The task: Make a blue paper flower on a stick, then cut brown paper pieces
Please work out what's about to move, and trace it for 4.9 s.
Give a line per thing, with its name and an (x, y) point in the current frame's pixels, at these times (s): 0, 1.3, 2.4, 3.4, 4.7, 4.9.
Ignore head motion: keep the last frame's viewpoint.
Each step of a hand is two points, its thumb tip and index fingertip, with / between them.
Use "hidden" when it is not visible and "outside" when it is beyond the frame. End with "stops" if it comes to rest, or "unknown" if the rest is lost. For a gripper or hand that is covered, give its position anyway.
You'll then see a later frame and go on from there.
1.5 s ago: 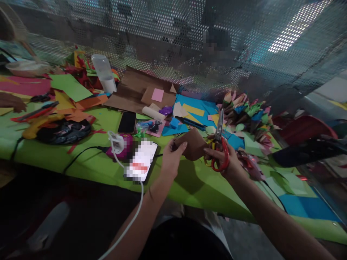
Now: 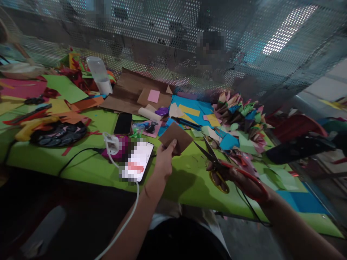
red and yellow handled scissors: (218, 165) (217, 165) (216, 164) (214, 162) (214, 157) (213, 157)
folded brown paper piece: (176, 139) (183, 142) (185, 142) (188, 143) (191, 147) (192, 147)
left hand: (178, 139)/(174, 140) (186, 142)/(181, 140) (187, 144)/(184, 141) (189, 146)/(185, 140) (194, 150)/(189, 144) (194, 149)/(190, 143)
right hand: (232, 171)/(209, 170) (228, 165)/(204, 170) (226, 166)/(206, 172) (225, 167)/(201, 167) (220, 160)/(204, 165) (218, 160)/(205, 165)

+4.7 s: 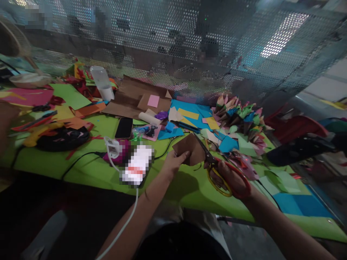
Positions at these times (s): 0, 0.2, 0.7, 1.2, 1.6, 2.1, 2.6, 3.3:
red and yellow handled scissors: (211, 160) (211, 160) (212, 160) (211, 160) (214, 156) (217, 155) (218, 158) (222, 159)
right hand: (217, 162)/(202, 168) (216, 162)/(203, 167) (222, 161)/(201, 166) (217, 160)/(201, 165) (221, 159)/(204, 162) (229, 156)/(208, 159) (230, 156)/(209, 167) (235, 157)/(216, 169)

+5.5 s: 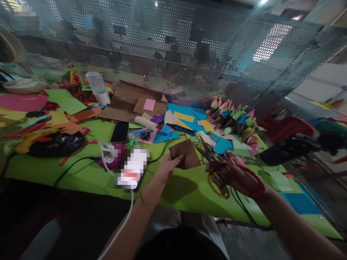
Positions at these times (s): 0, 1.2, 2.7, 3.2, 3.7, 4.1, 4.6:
left hand: (187, 156)/(183, 153) (187, 155)/(184, 153) (187, 155)/(184, 152) (187, 155)/(184, 152) (186, 155)/(184, 153) (190, 160)/(189, 157) (188, 156)/(187, 154)
right hand: (228, 160)/(212, 172) (229, 162)/(211, 170) (231, 161)/(215, 174) (231, 161)/(209, 170) (229, 161)/(209, 170) (224, 162)/(207, 171) (221, 157)/(202, 164)

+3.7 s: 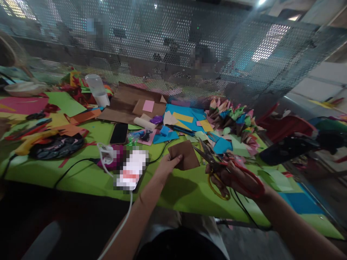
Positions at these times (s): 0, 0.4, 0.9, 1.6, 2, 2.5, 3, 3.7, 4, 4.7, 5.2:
red and yellow handled scissors: (215, 164) (212, 163) (209, 159) (197, 127) (193, 126) (198, 129) stops
folded brown paper piece: (184, 155) (188, 158) (185, 155) (179, 150) (179, 150) (190, 158) (197, 156) (199, 167) (191, 156) (192, 159) (192, 159)
left hand: (185, 156)/(183, 154) (188, 160)/(188, 157) (186, 157)/(186, 154) (178, 151)/(176, 149) (180, 151)/(176, 149) (192, 162)/(188, 158) (179, 154)/(180, 152) (198, 165)/(192, 160) (188, 153)/(184, 150) (192, 162)/(190, 157) (196, 165)/(196, 157)
right hand: (227, 161)/(208, 170) (222, 162)/(206, 172) (219, 157)/(201, 165) (199, 130)/(198, 124) (197, 129)/(197, 130) (194, 161)/(196, 164) (204, 160)/(203, 161) (208, 166)/(203, 161) (204, 163)/(205, 150) (197, 164)/(197, 165) (199, 163)/(200, 165)

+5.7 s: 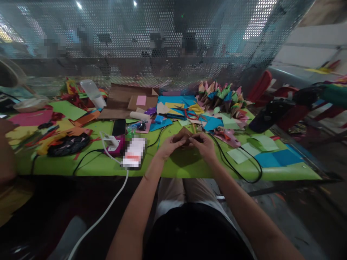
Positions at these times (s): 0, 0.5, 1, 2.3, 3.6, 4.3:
red and yellow handled scissors: (185, 110) (185, 110) (185, 110) (185, 111) (203, 126) (195, 137)
folded brown paper piece: (183, 136) (183, 135) (186, 139) (173, 135) hidden (173, 135)
left hand: (187, 141)/(187, 136) (183, 138)/(180, 128) (182, 141)/(186, 141) (167, 130)/(165, 131) unknown
right hand: (189, 138)/(191, 140) (188, 139)/(191, 141) (191, 137)/(193, 132) (192, 115)/(189, 108) (198, 135)/(199, 129) (195, 145)/(195, 138)

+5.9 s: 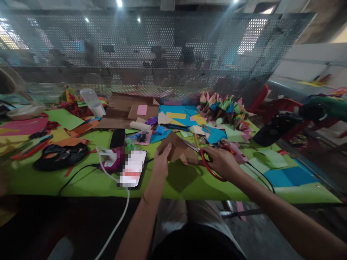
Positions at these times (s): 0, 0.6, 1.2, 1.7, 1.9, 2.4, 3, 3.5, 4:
left hand: (171, 143)/(168, 143) (169, 144)/(167, 142) (170, 144)/(167, 143) (171, 144)/(169, 143) (171, 144)/(169, 142) (173, 145)/(172, 142) (175, 145)/(174, 143) (176, 146)/(175, 144) (178, 146)/(176, 145)
right hand: (199, 160)/(200, 156) (198, 162)/(198, 152) (197, 161)/(199, 155) (199, 161)/(200, 157) (198, 160)/(200, 158) (197, 164)/(198, 157) (195, 162)/(199, 163) stops

